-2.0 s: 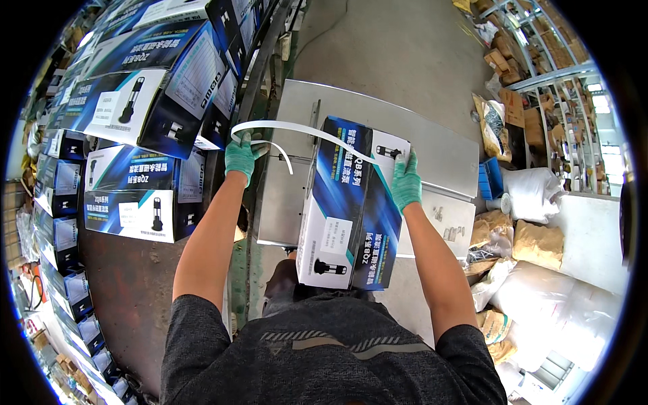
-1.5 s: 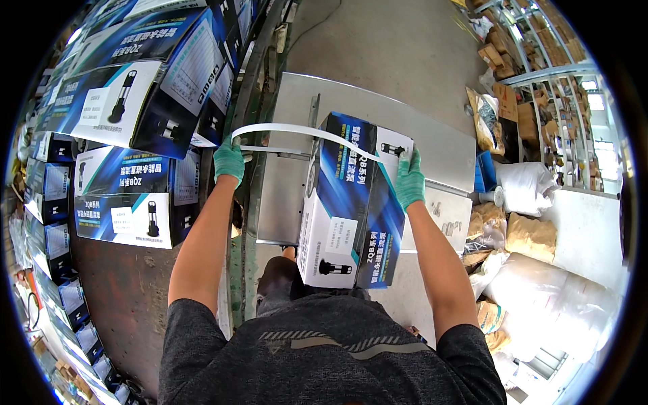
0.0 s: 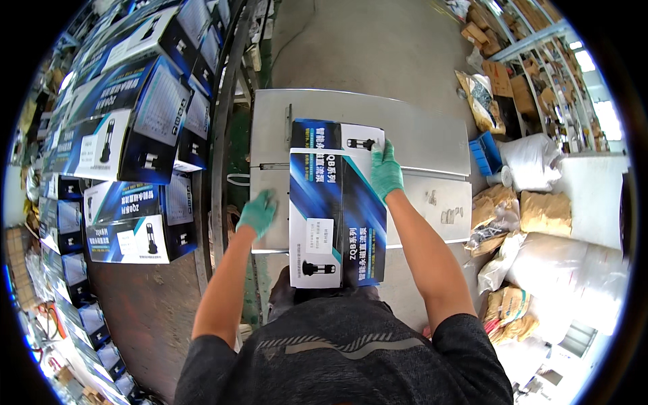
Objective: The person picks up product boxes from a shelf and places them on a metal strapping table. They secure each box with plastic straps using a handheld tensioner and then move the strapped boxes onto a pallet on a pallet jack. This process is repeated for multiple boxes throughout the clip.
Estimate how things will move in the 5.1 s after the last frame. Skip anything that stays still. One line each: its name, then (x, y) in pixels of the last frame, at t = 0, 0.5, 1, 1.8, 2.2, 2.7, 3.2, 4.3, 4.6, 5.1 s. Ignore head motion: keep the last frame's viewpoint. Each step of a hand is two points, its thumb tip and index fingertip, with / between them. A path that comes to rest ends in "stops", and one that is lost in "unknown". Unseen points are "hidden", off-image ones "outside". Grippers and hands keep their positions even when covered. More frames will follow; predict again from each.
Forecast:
blue and white pump box: (337, 202) (316, 202) (304, 201) (307, 125) (295, 124) (339, 125) (339, 125) (335, 123) stops
white plastic strap: (330, 152) (322, 151) (309, 144) (313, 68) (297, 68) (348, 72) (348, 72) (333, 71) stops
white plastic strap: hidden hidden hidden (426, 172) (403, 168) (506, 151) (306, 149) (255, 117) (272, 139) (290, 139)
left hand: (275, 202)/(273, 191) (282, 251)/(291, 245) (268, 246)/(284, 238) (264, 172)/(256, 179) (250, 172)/(236, 177) (391, 187)/(402, 183) (251, 153)/(259, 136) (232, 161)/(239, 155) (240, 162)/(244, 156) (265, 161)/(268, 155)
right hand: (376, 145)/(385, 139) (373, 187)/(369, 179) (357, 244)/(349, 242) (386, 187)/(389, 176) (457, 171)/(454, 171) (520, 162)/(530, 151) (412, 125)/(411, 111) (373, 148)/(388, 141) (379, 151)/(393, 143) (381, 152)/(393, 142)

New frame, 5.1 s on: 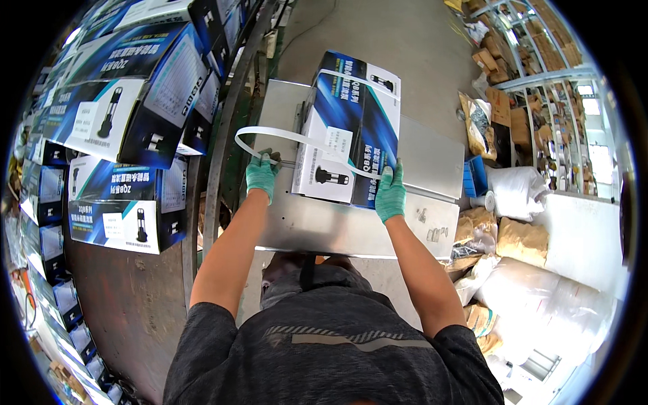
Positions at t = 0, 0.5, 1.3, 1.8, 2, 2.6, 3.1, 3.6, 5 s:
blue and white pump box: (349, 132) (348, 129) (359, 131) (355, 136) (367, 148) (359, 191) (376, 247) (401, 327) outside
white plastic strap: (358, 81) (355, 78) (363, 80) (357, 81) (380, 100) (361, 190) (391, 238) (413, 327) outside
white plastic strap: (296, 137) (338, 166) (347, 169) (337, 172) (335, 183) (326, 138) (382, 216) (421, 278) outside
left hand: (267, 155)/(271, 150) (288, 167)/(293, 151) (316, 157)/(303, 136) (307, 160)/(298, 141) (306, 158)/(297, 138) (355, 144)/(353, 157) (391, 186)/(383, 196) (443, 249)/(432, 250) (400, 399)/(390, 396)
right hand: (388, 168)/(399, 160) (386, 167)/(395, 161) (379, 136)/(396, 118) (368, 78)/(380, 71) (392, 101)/(401, 96) (373, 226)/(360, 222) (384, 277)/(372, 262) (387, 362)/(386, 347) outside

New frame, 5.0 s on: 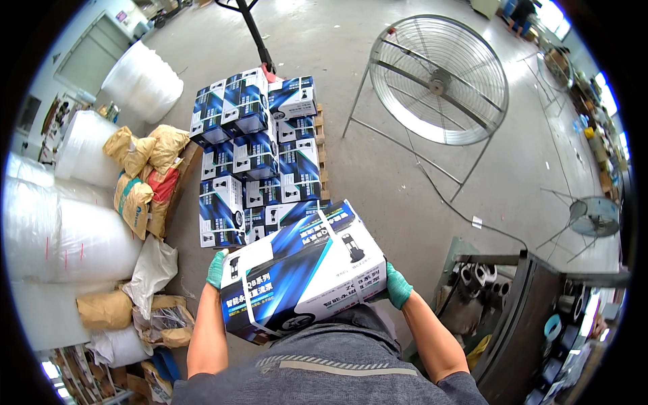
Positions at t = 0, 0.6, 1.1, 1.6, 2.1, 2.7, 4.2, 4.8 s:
blue and white pump box: (302, 268) (331, 168) (293, 139) (292, 137) (289, 140) (296, 144) stops
white plastic strap: (246, 289) (297, 185) (292, 121) (289, 121) (285, 122) (285, 122) hidden hidden
white plastic strap: (332, 233) (341, 136) (291, 161) (295, 160) (292, 161) (292, 161) hidden hidden
left hand: (226, 250)/(243, 251) (275, 189)/(291, 189) (271, 177)/(267, 184) (282, 176)/(277, 193) (297, 177)/(286, 189) (428, 278)/(425, 282) (182, 343)/(183, 343) (132, 244)/(135, 241)
right hand: (382, 257)/(365, 265) (380, 135)/(374, 150) (323, 122)/(318, 131) (317, 117)/(310, 130) (345, 134)/(347, 137) (336, 132)/(339, 135) (259, 269)/(268, 271) (202, 209)/(207, 214)

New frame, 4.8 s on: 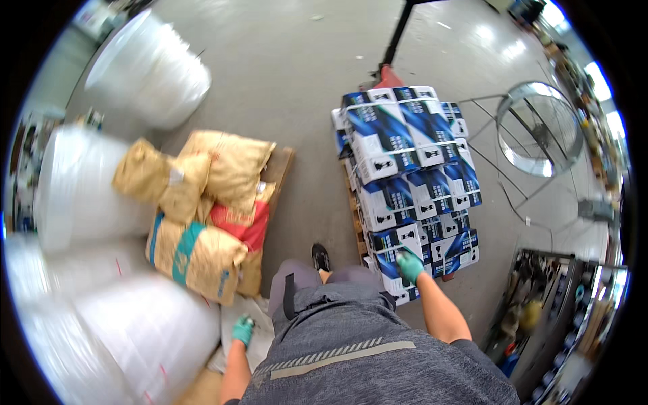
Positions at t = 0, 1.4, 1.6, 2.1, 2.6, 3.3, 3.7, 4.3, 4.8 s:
blue and white pump box: (466, 177) (466, 177) (466, 177) outside (470, 4) (437, 25) (432, 45) (436, 106) (433, 122)
red pallet jack with black handle: (388, 78) (396, 61) (403, 43) (417, 31) (416, 31) (401, 57) (399, 73) (398, 125) (403, 147)
wooden pallet stacked with boxes: (407, 187) (407, 187) (407, 187) outside outside (421, 24) (415, 45) (416, 108) (414, 125)
left hand: (250, 321)/(249, 316) outside outside outside outside (429, 14)/(430, 26) (412, 37)/(417, 43) (368, 83)/(379, 83) (392, 105)/(402, 103)
right hand: (397, 256)/(396, 259) outside outside outside outside (375, 21)/(383, 19) (364, 45)/(369, 43) (385, 127)/(387, 126) (422, 146)/(424, 145)

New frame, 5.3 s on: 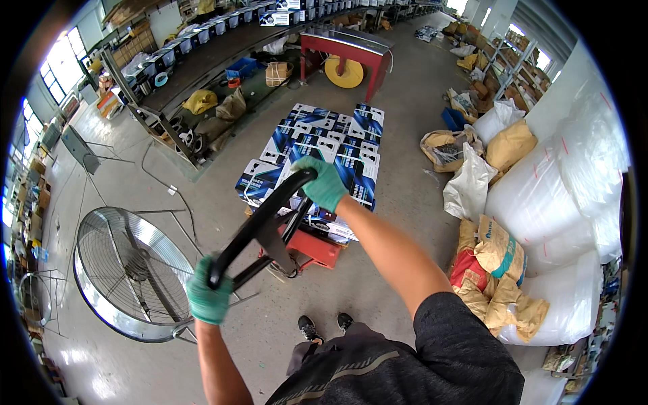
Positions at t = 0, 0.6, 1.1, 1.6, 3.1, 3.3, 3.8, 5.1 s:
blue and white pump box: (280, 145) (279, 130) (292, 118) (292, 118) (292, 118) (292, 118) hidden hidden
red pallet jack with black handle: (302, 246) (284, 230) (296, 205) (296, 205) (296, 205) (296, 205) hidden hidden
left hand: (224, 271)/(217, 254) (163, 223)/(160, 214) (197, 272)/(198, 272) (342, 238)/(344, 240) (329, 82)/(328, 83) (314, 62)/(313, 64) (290, 58)/(288, 61) (279, 11)/(281, 13)
right hand: (302, 176)/(296, 169) (265, 201)/(262, 190) (358, 234)/(344, 219) (464, 230)/(462, 228) (384, 65)/(383, 66) (374, 61)/(373, 62) (337, 39)/(336, 41) (319, 25)/(313, 27)

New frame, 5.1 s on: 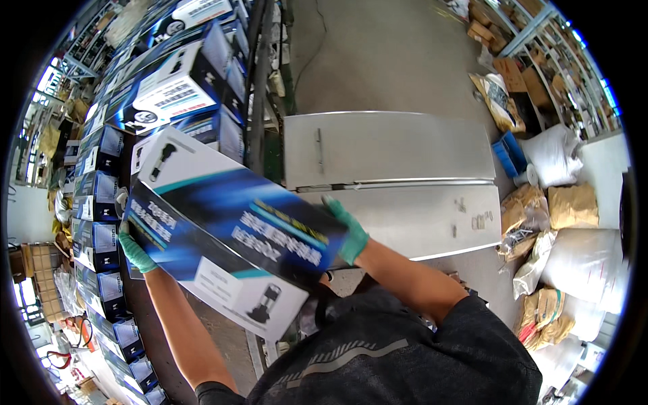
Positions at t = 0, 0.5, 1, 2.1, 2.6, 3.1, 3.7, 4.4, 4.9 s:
blue and white pump box: (231, 231) (393, 212) (403, 210) (377, 208) (372, 210) (467, 246) (363, 214) (372, 213) (375, 214)
white plastic strap: (425, 181) (425, 181) (425, 181) (425, 181) (448, 182) (324, 32) (263, 167) (303, 148) (323, 143)
left hand: (130, 214)/(138, 199) (348, 143)/(340, 137) (370, 244)/(355, 228) (369, 244)/(360, 219) (368, 242)/(355, 219) (460, 172)/(469, 158) (148, 187)/(147, 176) (282, 174)/(289, 171) (307, 177)/(312, 173)
right hand: (333, 193)/(309, 204) (435, 246)/(415, 246) (432, 200)/(424, 193) (491, 191)/(495, 189) (502, 178)/(498, 179) (458, 137)/(448, 103) (389, 159)/(404, 154) (398, 155)/(417, 152) (400, 157)/(418, 153)

